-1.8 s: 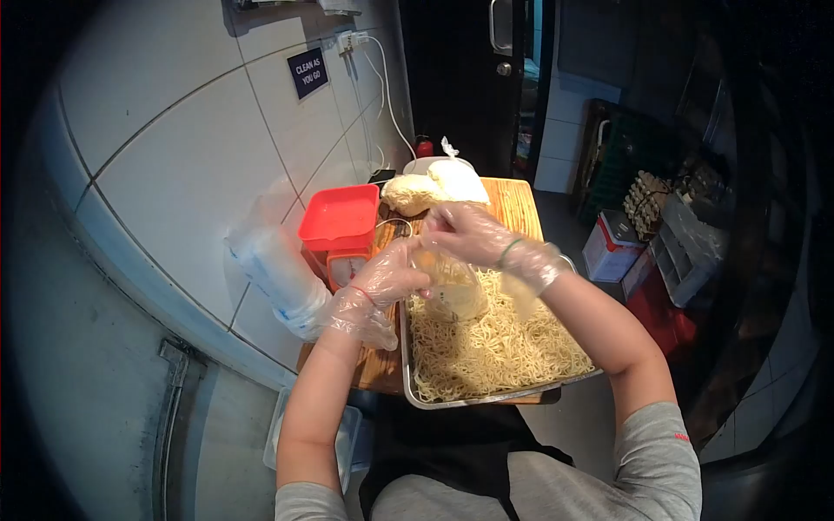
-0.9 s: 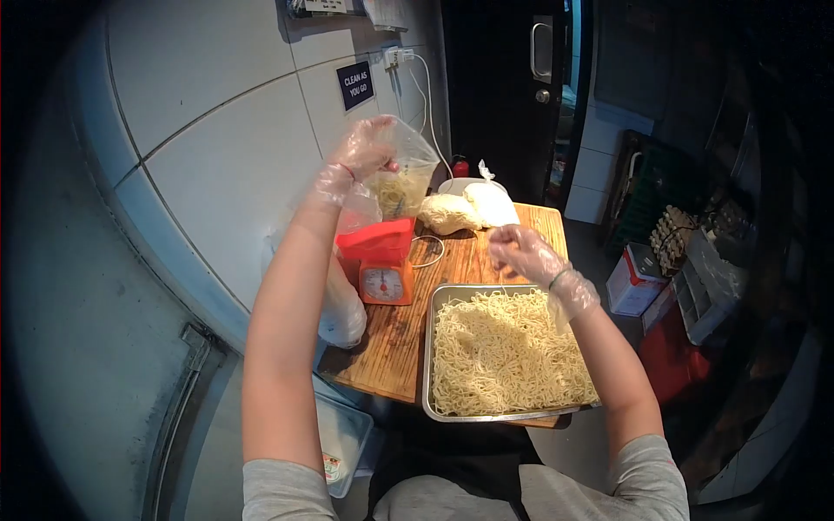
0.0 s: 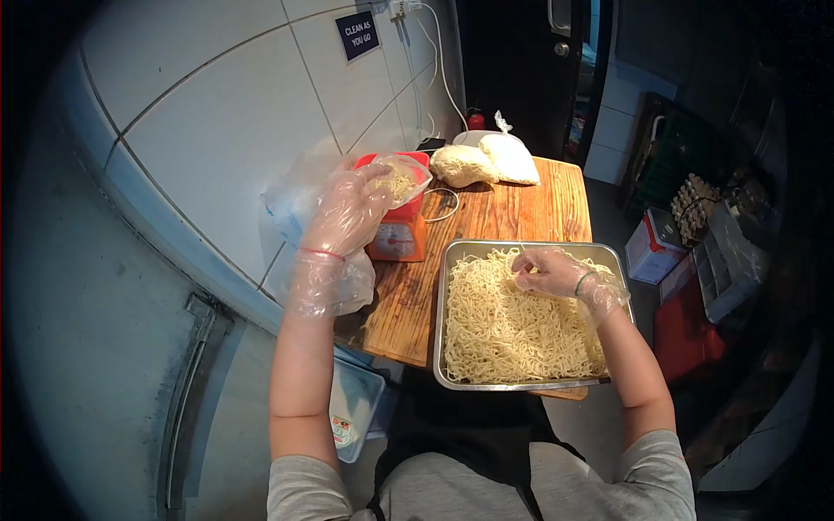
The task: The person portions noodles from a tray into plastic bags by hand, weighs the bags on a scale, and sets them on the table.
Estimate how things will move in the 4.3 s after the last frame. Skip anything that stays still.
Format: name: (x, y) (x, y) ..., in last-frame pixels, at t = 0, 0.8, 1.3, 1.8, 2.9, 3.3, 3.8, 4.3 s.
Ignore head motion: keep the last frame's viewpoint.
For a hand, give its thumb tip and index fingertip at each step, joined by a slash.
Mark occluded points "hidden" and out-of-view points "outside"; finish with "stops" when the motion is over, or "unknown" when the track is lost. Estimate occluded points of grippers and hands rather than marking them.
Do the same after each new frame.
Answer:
clear plastic noodle bag: (397, 182) (380, 151) (388, 158) (375, 165) (400, 173) (385, 174) stops
left hand: (383, 194)/(383, 170) (376, 180)/(381, 150) (393, 177)/(391, 145) (393, 168)/(387, 164) (392, 186)/(377, 169) (378, 182)/(366, 163) (427, 322)/(426, 299) (463, 353)/(469, 339)
right hand: (520, 281)/(518, 270) (388, 182)/(376, 175) (380, 132)/(383, 123) (382, 92)/(380, 107) (508, 279)/(512, 251) (385, 210)/(392, 225) (506, 63)/(487, 74) (569, 286)/(562, 278)

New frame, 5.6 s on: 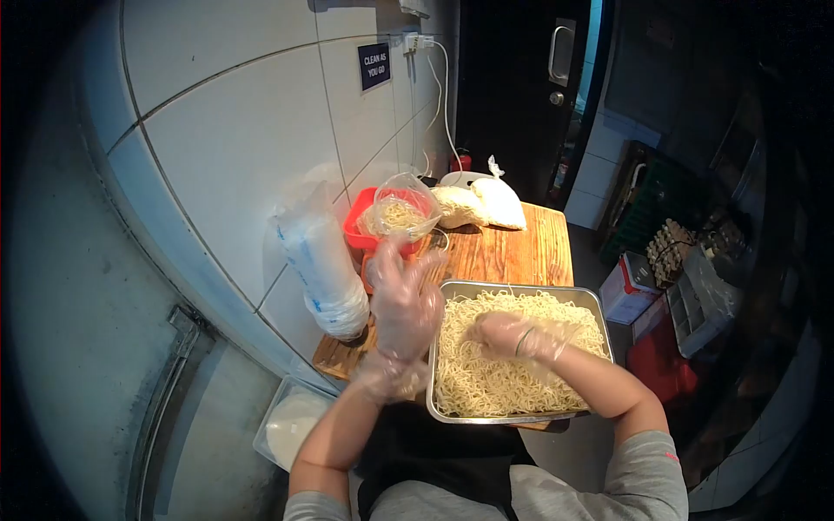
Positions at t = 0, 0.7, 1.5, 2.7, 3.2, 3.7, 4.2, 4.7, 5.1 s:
clear plastic noodle bag: (397, 212) (434, 144) (477, 312) (483, 299) (413, 170) (418, 219) (411, 215) (482, 230) (488, 329)
small clump of noodles: (477, 335) (586, 180) (488, 273) hidden hidden hidden hidden hidden hidden
left hand: (425, 281)/(437, 257) (427, 119)/(430, 91) (476, 286)/(500, 249) (497, 261)/(506, 232) (402, 140)/(413, 106) (396, 246)/(405, 212) (397, 223)/(396, 194) (487, 190)/(494, 154) (502, 305)/(519, 277)
right hand: (483, 355)/(467, 339) (601, 150)/(592, 143) (494, 271)/(486, 267) (497, 250)/(480, 239) (534, 338)/(537, 316) (521, 370)/(522, 325) (515, 337)/(514, 324) (467, 209)/(458, 207) (507, 309)/(498, 304)

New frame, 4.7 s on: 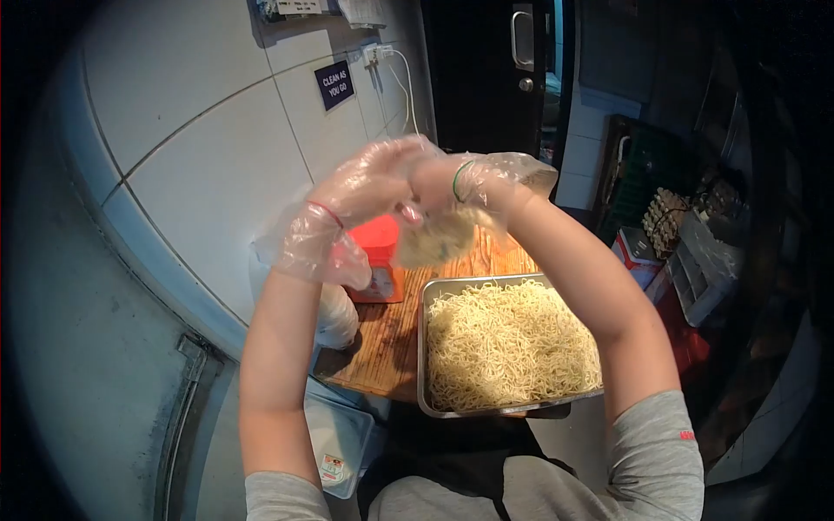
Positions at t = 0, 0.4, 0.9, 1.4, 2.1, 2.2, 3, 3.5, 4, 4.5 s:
clear plastic noodle bag: (434, 228) (459, 322) (461, 312) (422, 250) (376, 212) (375, 220) (368, 221) stops
left hand: (425, 190)/(435, 154) (463, 297)/(482, 268) (457, 299)/(469, 264) (418, 225)/(431, 185) (361, 212)/(360, 176) (359, 225)/(357, 191) (404, 349)/(407, 342) (409, 356)/(412, 350) (408, 359)/(411, 353) (401, 369)/(407, 361)
right hand: (422, 210)/(416, 209) (478, 300)/(470, 297) (521, 170)/(504, 167) (549, 312)/(544, 309) (545, 323)/(537, 315) (544, 328)/(536, 322) (528, 329)/(528, 300) (421, 260)/(415, 263) (446, 348)/(439, 316) (540, 352)/(524, 318)

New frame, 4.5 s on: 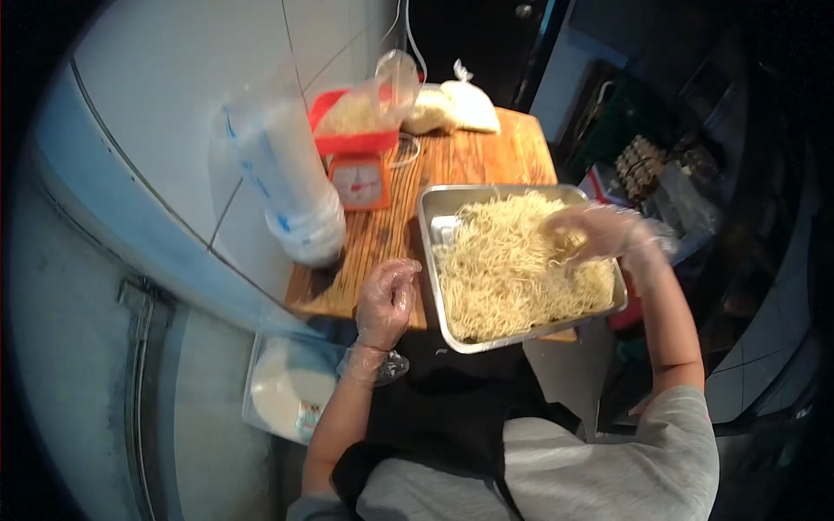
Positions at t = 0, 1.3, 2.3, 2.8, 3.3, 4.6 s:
clear plastic noodle bag: (365, 104) (365, 104) (363, 84) (544, 103) (532, 135) (541, 141)
metal tray of noodles: (519, 264) (528, 261) (490, 277) (503, 276) (509, 263) (564, 278)
left hand: (406, 287)/(416, 275) (450, 265)/(462, 243) (389, 284)/(412, 260) (388, 278)/(411, 261) (408, 270)/(424, 250) unknown
right hand: (570, 265)/(549, 228) (571, 211)/(566, 203) (399, 37)/(389, 40) (549, 71)/(547, 75) (555, 145)/(555, 129) (536, 273)/(522, 217)

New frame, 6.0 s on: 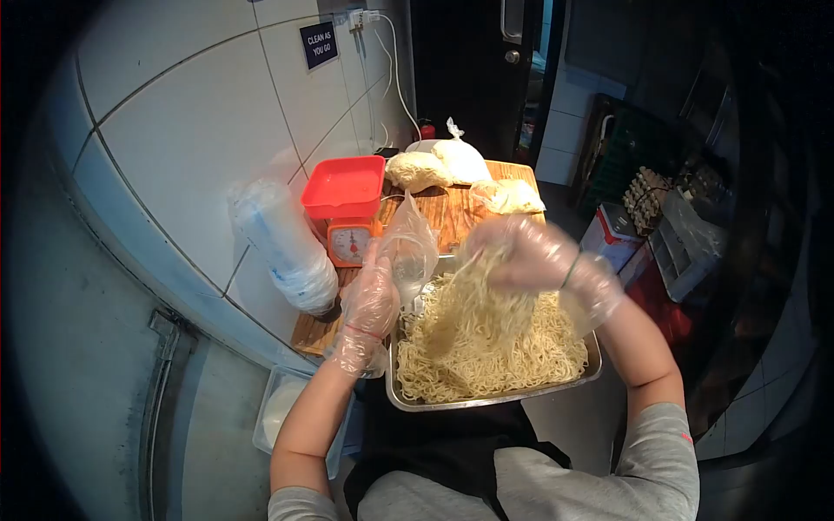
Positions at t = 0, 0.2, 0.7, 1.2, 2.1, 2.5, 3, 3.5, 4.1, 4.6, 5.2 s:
clear plastic noodle bag: (409, 247) (422, 246) (469, 256) (479, 243) (446, 266) (453, 270) (427, 278) (433, 291) (428, 289) (412, 165) (350, 185)
orange kitchen scale with red pan: (347, 212) (347, 212) (347, 212) (347, 212) (347, 212) (347, 212) (347, 212) (347, 212) (369, 213) stops
large handful of noodles: (480, 289) (538, 146) (495, 310) (494, 288) (456, 276) (456, 266) hidden hidden hidden hidden hidden
left hand: (387, 269)/(387, 245) (390, 280)/(400, 247) (489, 277)/(488, 231) (477, 300)/(495, 252) (448, 263)/(455, 239) (454, 277)/(458, 253) (424, 262)/(421, 254) (434, 308)/(425, 269) (432, 311)/(421, 269) (395, 117)/(392, 96) (363, 196)/(335, 175)
right hand: (499, 277)/(474, 260) (577, 111)/(548, 81) (485, 289)/(471, 266) (498, 251)/(479, 247) (454, 276)/(461, 231) (468, 271)/(456, 241) (495, 275)/(496, 240) (368, 187)/(385, 195) (399, 182)/(405, 186) (501, 257)/(508, 263) (519, 287)/(516, 275)

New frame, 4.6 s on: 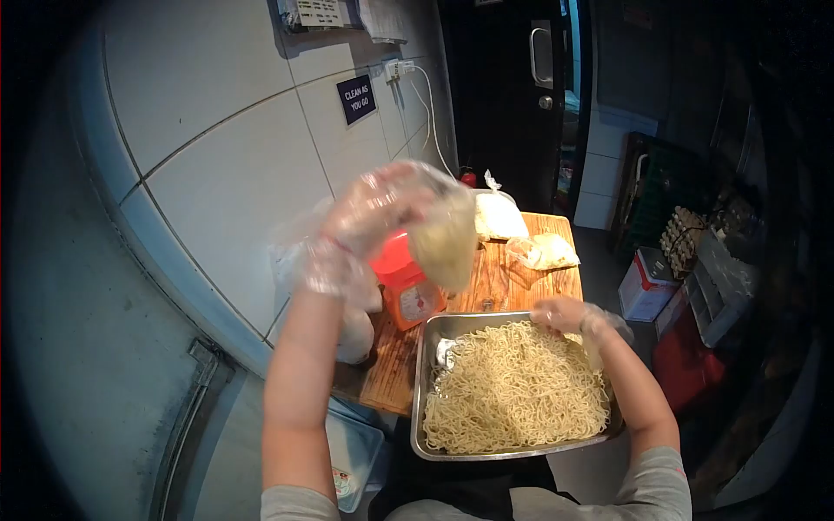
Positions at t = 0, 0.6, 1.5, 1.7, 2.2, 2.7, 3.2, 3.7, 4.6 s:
clear plastic noodle bag: (442, 234) (388, 243) (388, 255) (379, 250) (493, 223) (530, 271) stops
empty clear plastic bag: hidden hidden hidden hidden hidden hidden hidden (285, 223) (468, 332)
left hand: (423, 194)/(421, 168) (399, 257)/(373, 235) (400, 292)/(390, 268) (368, 242)/(360, 215) (497, 169)/(493, 150) (549, 237)/(545, 208) (355, 274)/(329, 202) (217, 164)/(231, 151) (449, 347)/(456, 320)
right hand: (531, 317)/(538, 322) (547, 345)/(546, 332) (549, 347)/(548, 332) (549, 347)/(550, 333) (546, 347)/(545, 327) (546, 346)/(545, 328) (548, 348)/(545, 328) (549, 342)/(551, 319) (527, 392)/(521, 344)

